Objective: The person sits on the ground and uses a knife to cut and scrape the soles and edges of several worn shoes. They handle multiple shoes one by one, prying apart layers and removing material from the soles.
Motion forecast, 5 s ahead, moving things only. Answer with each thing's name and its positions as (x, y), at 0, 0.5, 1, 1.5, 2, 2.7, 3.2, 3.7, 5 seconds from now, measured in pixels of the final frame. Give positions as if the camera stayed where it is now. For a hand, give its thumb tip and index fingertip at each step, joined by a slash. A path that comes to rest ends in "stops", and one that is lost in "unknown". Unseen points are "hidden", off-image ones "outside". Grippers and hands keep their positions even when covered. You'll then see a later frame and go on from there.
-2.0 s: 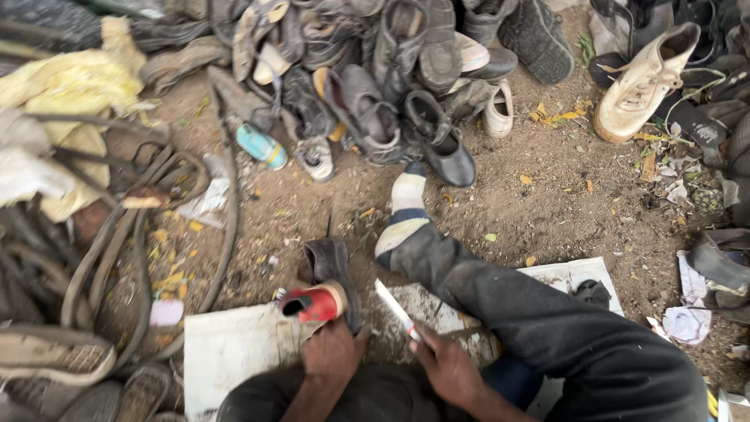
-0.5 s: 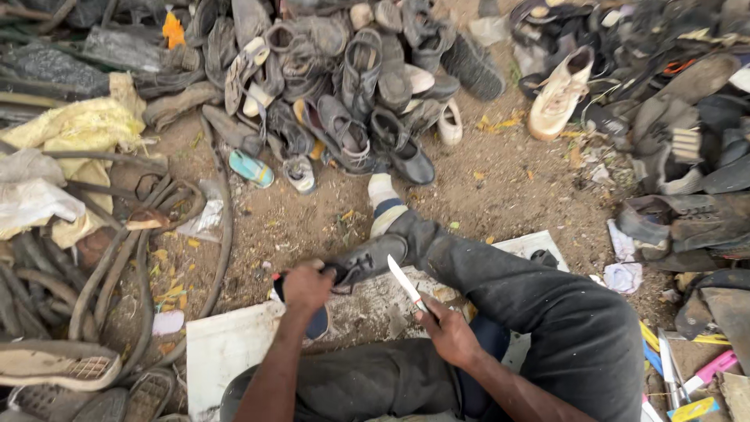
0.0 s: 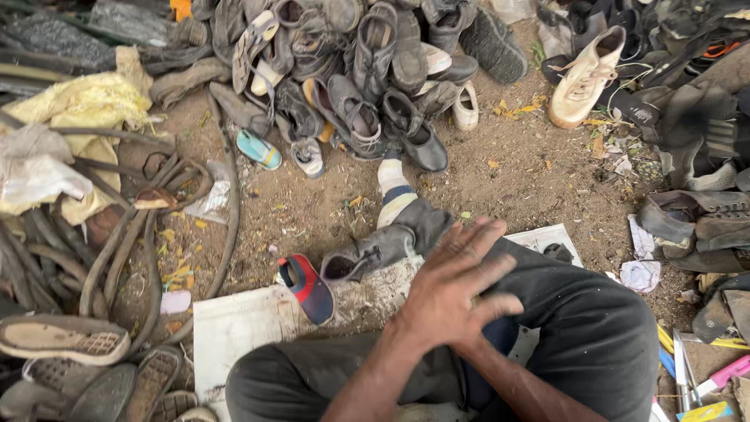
knife: (419, 276) (425, 273) (394, 298) (379, 285) (373, 290) (395, 301) (391, 315) (401, 319) (403, 321)
dark grey lace-up shoe: (367, 254) (349, 265) (353, 256) (346, 251) (350, 250) (371, 260) (369, 263) (381, 263) (399, 263)
left hand: (454, 284)/(458, 268) (339, 297)/(334, 287) (352, 282)/(351, 269) (354, 283)/(352, 280) (352, 282)/(351, 277) (378, 288)/(375, 285) (378, 291)/(375, 289) (395, 291)/(395, 291) (412, 279)/(405, 285)
right hand: (426, 295)/(424, 282) (428, 307)/(428, 286) (411, 321)/(410, 299) (386, 303)/(385, 282) (388, 314)/(392, 292) (398, 315)/(401, 319) (395, 323)/(396, 319) (402, 333)/(400, 338) (399, 328)/(400, 332)

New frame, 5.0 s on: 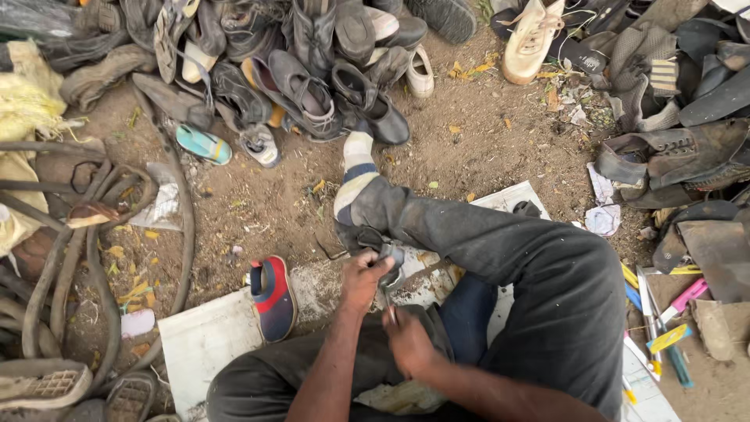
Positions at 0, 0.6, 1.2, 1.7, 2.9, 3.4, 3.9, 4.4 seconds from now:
knife: (388, 304) (389, 295) (391, 262) (376, 270) (387, 289) (371, 316) (387, 313) (388, 308)
dark grey lace-up shoe: (375, 250) (376, 248) (343, 263) (344, 261) (343, 252) (340, 251) (353, 260) (361, 260)
left hand: (391, 262)/(384, 268) (360, 278)/(375, 259) (374, 247)/(369, 254) (356, 243)/(354, 252) (365, 250)/(354, 239) (351, 242)/(350, 238) (341, 244)/(342, 235) (337, 243)/(341, 233)
right hand: (386, 312)/(387, 315) (384, 299)/(381, 302) (401, 272)/(407, 274) (375, 280)/(375, 279) (392, 303)/(398, 302) (377, 331)/(379, 325) (386, 335)/(391, 339) (380, 326)/(383, 327)

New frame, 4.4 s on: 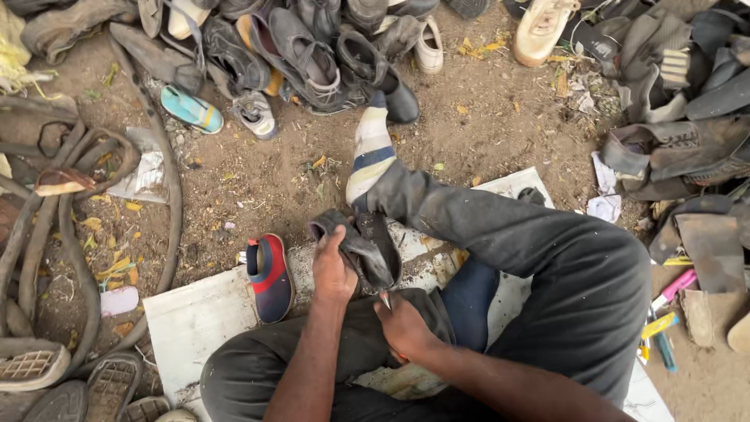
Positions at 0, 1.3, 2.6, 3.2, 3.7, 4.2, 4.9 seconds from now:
knife: (384, 299) (368, 248) (389, 268) (383, 265) (405, 284) (410, 232) (379, 246)
dark grey lace-up shoe: (361, 250) (354, 268) (353, 274) (276, 253) hidden hidden hidden
red and navy slip-on shoe: (270, 278) (270, 278) (270, 278) (270, 278) (270, 278) (270, 278) (293, 255)
black shoe sole: (377, 240) (377, 240) (377, 240) (377, 240) (364, 262) (250, 318) hidden
left hand: (338, 231)/(342, 221) (346, 233)/(337, 234) (365, 255)/(339, 244) (275, 226)/(261, 242) (418, 214)/(410, 198) (266, 359)/(255, 325) (287, 274)/(277, 278)
right hand: (377, 316)/(379, 318) (383, 261)/(381, 250) (408, 289)/(400, 271) (403, 287)/(395, 270) (403, 289)/(397, 277) (423, 263)/(419, 242) (396, 274)/(394, 250)

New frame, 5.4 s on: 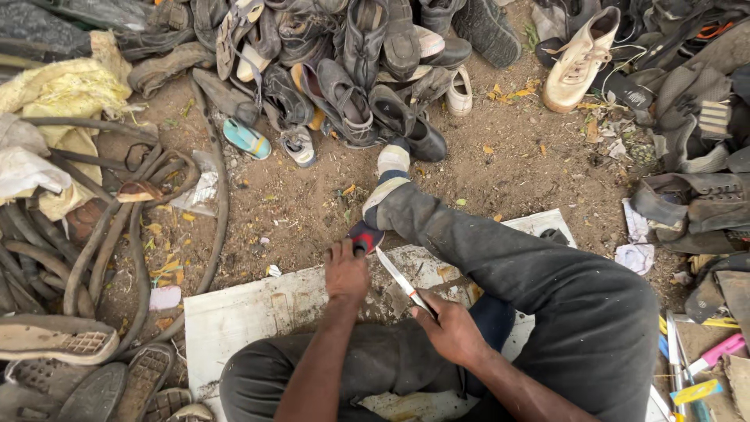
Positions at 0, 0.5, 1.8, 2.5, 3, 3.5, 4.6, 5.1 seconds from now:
knife: (401, 280) (357, 252) (372, 281) (380, 270) (372, 269) (395, 286) (364, 275) (404, 336)
red and navy slip-on shoe: (364, 239) (363, 242) (358, 248) (355, 242) (357, 245) (358, 248) (359, 251) (372, 256)
left hand: (365, 259)/(359, 251) (356, 273)/(356, 262) (352, 276)/(351, 263) (348, 268)/(347, 258) (354, 271)/(354, 265) (347, 265)/(345, 260) (357, 272)/(358, 269) (377, 284)/(374, 276)
right hand: (417, 310)/(417, 292) (376, 281)/(378, 266) (385, 300)/(386, 280) (397, 302)/(391, 291) (383, 298)/(382, 287) (414, 325)/(414, 311) (365, 297)/(370, 295) (414, 366)/(421, 368)

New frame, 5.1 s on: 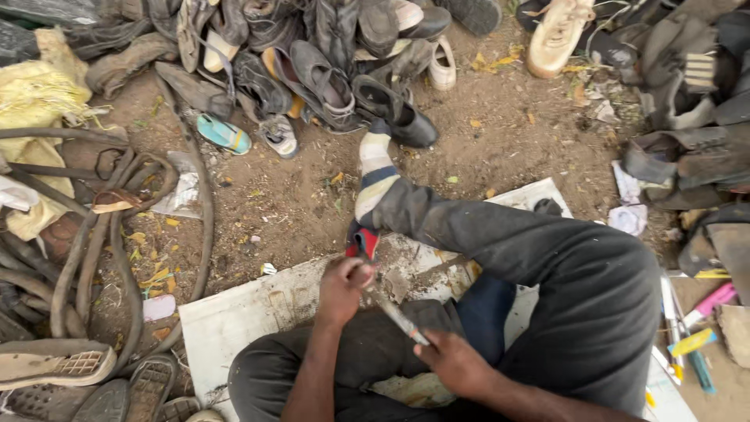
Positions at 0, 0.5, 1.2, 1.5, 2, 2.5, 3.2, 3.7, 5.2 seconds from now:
knife: (402, 321) (428, 291) (386, 291) (384, 282) (387, 312) (387, 302) (402, 285) (388, 260) (395, 300)
red and navy slip-on shoe: (363, 245) (351, 248) (362, 256) (366, 258) (368, 262) (377, 258) (360, 242) (359, 261) (363, 266)
left hand: (370, 273)/(366, 265) (387, 271)/(390, 258) (365, 260)/(362, 257) (366, 259)/(362, 257) (357, 255)/(352, 255) (365, 280)/(372, 262) (379, 265)/(384, 258) (373, 251)/(365, 246) (365, 249)/(363, 247)
right hand: (415, 349)/(421, 351) (443, 326)/(441, 330) (390, 304)/(392, 298) (387, 306)/(388, 299) (382, 317)/(384, 308) (388, 315)/(391, 324) (405, 295)/(409, 300) (393, 270)/(396, 263) (396, 312)/(399, 306)

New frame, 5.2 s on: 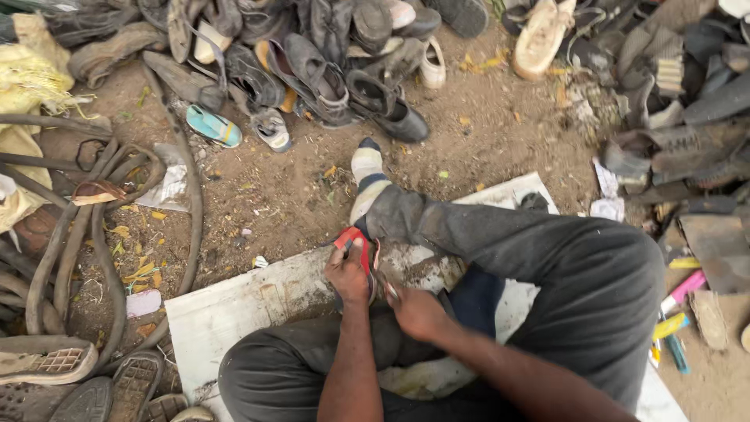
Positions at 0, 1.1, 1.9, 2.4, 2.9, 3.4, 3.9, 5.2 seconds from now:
knife: (387, 287) (399, 295) (396, 312) (394, 313) (382, 307) (398, 303) (395, 279) hidden
red and navy slip-on shoe: (354, 254) (359, 261) (357, 257) (355, 254) (356, 264) (346, 251) (340, 239) (355, 249)
beige insole: hidden hidden hidden (372, 254) (377, 264) (370, 267) (365, 257) (604, 38)
left hand: (356, 238)/(354, 236) (371, 251)/(363, 249) (356, 244)/(356, 237) (342, 243)/(346, 240) (330, 245)/(339, 245) (367, 258)/(347, 258) (349, 245)/(341, 244) (345, 239)/(340, 243)
right hand: (389, 299)/(391, 293) (405, 305)/(396, 285) (399, 325)/(400, 312) (394, 334)/(396, 332) (383, 331)/(388, 328) (399, 322)/(406, 324) (403, 309)/(406, 297) (422, 244)/(415, 238)

